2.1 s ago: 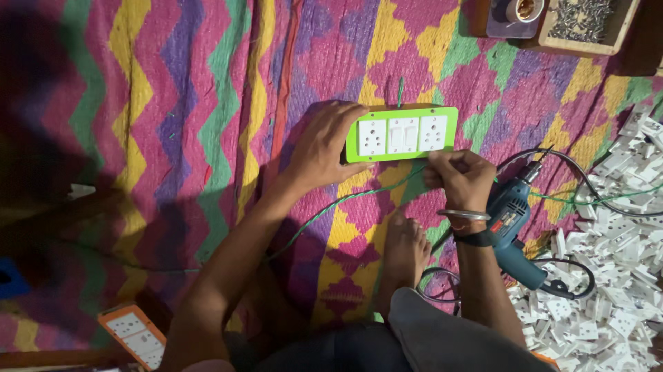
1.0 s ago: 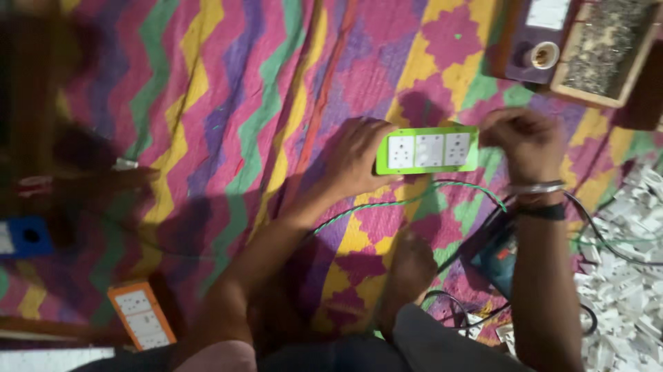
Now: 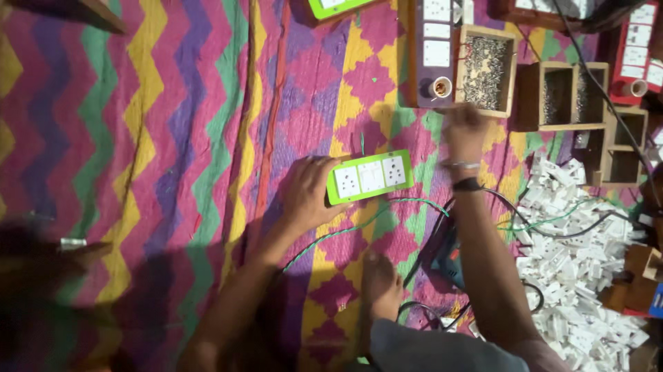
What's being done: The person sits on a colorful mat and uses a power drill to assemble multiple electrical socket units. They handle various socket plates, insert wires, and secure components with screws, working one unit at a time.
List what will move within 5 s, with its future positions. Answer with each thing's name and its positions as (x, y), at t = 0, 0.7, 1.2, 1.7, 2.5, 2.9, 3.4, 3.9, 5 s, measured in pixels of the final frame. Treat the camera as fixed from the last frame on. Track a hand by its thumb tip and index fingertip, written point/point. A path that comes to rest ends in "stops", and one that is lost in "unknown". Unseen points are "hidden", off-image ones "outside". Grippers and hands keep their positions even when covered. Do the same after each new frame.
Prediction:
blue power drill: (448, 253) (448, 253) (448, 253) (448, 253) (531, 270) (477, 227) (482, 226) (481, 222) (464, 169)
left hand: (352, 201)/(339, 159) (354, 206)/(341, 164) (352, 204)/(338, 165) (351, 206)/(339, 169) (395, 190)/(396, 191) (395, 188)/(394, 191) (394, 189)/(394, 193) (390, 188)/(391, 192) (396, 193)/(391, 157)
right hand: (451, 106)/(448, 116) (479, 125)/(483, 126) (361, 203)/(362, 200) (359, 208)/(362, 210) (528, 320)/(555, 271) (494, 283)/(495, 239) (501, 282)/(499, 236) (500, 281)/(497, 237) (480, 217)/(484, 175)

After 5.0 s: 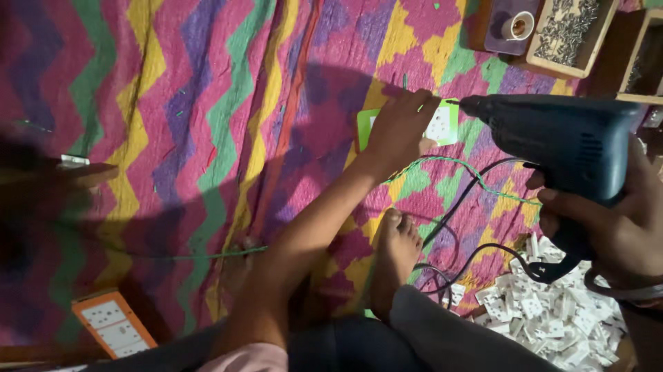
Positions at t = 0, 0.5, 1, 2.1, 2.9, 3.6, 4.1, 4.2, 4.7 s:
long green socket board: (408, 126) (408, 125) (405, 127) (420, 109) (424, 111) (424, 109) (433, 96) stops
blue power drill: (565, 139) (561, 137) (566, 134) (461, 138) (483, 130) (477, 129) (494, 172) (493, 167) (479, 164)
left hand: (434, 142)/(439, 97) (430, 100)/(433, 103) (434, 105)/(435, 98) (407, 139)/(393, 84) (397, 94)/(404, 87) (398, 119)/(400, 76) (398, 132)/(403, 116) stops
right hand: (546, 195)/(569, 144) (545, 196)/(562, 151) (547, 191)/(556, 157) (532, 133)/(500, 96) (552, 129)/(518, 100) (544, 91)/(519, 63) (547, 193)/(516, 158) (547, 188)/(519, 155) (527, 184)/(512, 151)

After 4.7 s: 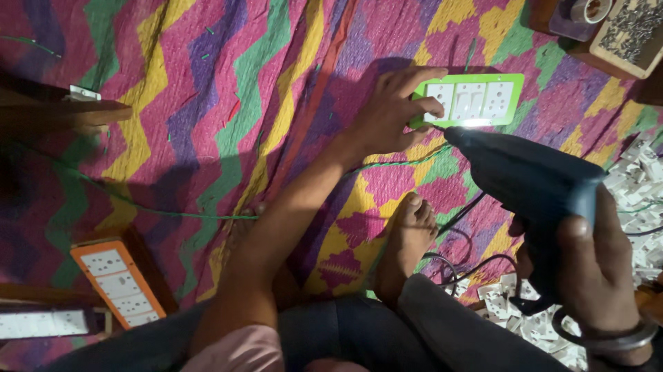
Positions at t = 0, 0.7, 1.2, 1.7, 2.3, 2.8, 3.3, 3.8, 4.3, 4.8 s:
long green socket board: (468, 101) (526, 71) (634, 157) hidden hidden hidden hidden hidden hidden hidden
blue power drill: (534, 188) (559, 199) (534, 259) stops
small green socket board: hidden hidden hidden hidden hidden (528, 222) (521, 253) (520, 255) (523, 253) (500, 240)
left hand: (424, 135)/(433, 117) (472, 99)/(497, 37) (550, 181)/(637, 130) outside unknown
right hand: (575, 215)/(555, 176) (462, 218)/(504, 189) (372, 172)/(385, 168) (414, 210)/(424, 203) (445, 180)/(457, 170) (380, 207)/(437, 172) (399, 191)/(449, 147) (415, 182)/(453, 129) (416, 186)/(456, 135) (401, 180)/(440, 134)

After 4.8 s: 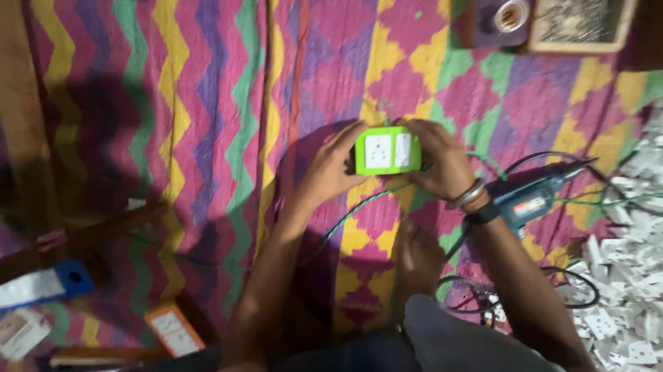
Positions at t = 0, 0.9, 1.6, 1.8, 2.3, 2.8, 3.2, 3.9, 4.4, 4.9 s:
small green socket board: (388, 151) (393, 130) (385, 140) (386, 134) (390, 130) (388, 132) (405, 135) (385, 148) stops
left hand: (368, 176)/(361, 125) (387, 159)/(374, 107) (392, 167)/(381, 116) (392, 165)/(380, 114) (384, 147)/(372, 95) (387, 148)/(381, 93) (401, 159)/(392, 109) (403, 171)/(389, 124) stops
right hand: (401, 177)/(403, 123) (600, 1)/outside (416, 123)/(416, 112) (415, 118)/(417, 111) outside outside (601, 35)/(611, 41) (424, 172)/(425, 166) (427, 168)/(430, 169) (435, 169)/(438, 171)

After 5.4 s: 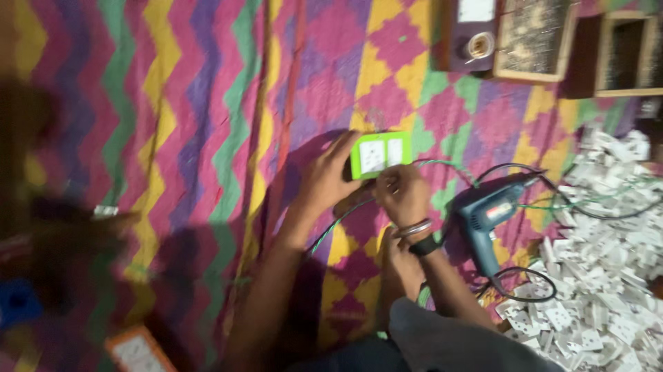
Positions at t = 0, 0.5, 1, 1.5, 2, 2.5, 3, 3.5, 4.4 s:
blue power drill: (491, 209) (491, 209) (479, 208) (529, 254) (436, 222) (439, 220) (439, 215) (437, 204) (424, 162)
small green socket board: (381, 155) (382, 153) (376, 159) (372, 161) stops
left hand: (364, 180)/(357, 129) (362, 175)/(358, 128) (361, 183)/(356, 134) (370, 182)/(351, 139) (370, 184)/(350, 140) (370, 186)/(351, 143) stops
right hand: (380, 175)/(386, 173) (394, 183)/(405, 174) (451, 225)/(509, 198) (532, 304)/(567, 246) (488, 228)/(463, 224) (490, 225)/(464, 223) (481, 220)/(466, 215) (483, 184)/(449, 189) (467, 151)/(447, 158)

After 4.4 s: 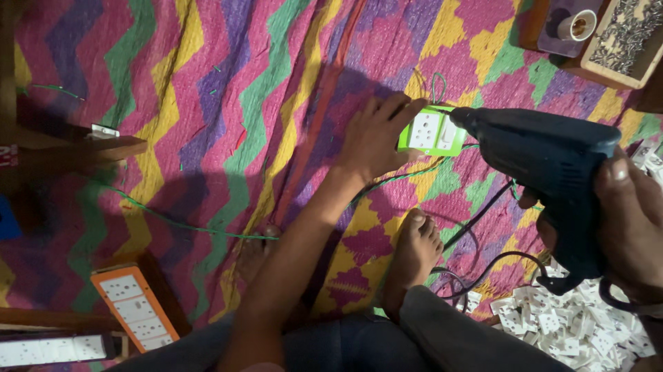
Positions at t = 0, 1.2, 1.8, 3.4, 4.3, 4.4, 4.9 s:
blue power drill: (549, 157) (516, 250) stops
small green socket board: (433, 131) (531, 177) hidden hidden hidden hidden hidden
small orange socket plate: hidden hidden hidden hidden (444, 238) (446, 253) (460, 274)
small open wooden box: hidden hidden hidden hidden (432, 188) (418, 192) (416, 177)
left hand: (422, 159)/(424, 101) (477, 190)/(553, 128) (427, 88)/(433, 39) unknown
right hand: (614, 159)/(548, 153) (543, 185)/(572, 155) outside (446, 217)/(485, 206) (430, 216)/(432, 201) (445, 215)/(443, 201) (448, 213)/(460, 200)

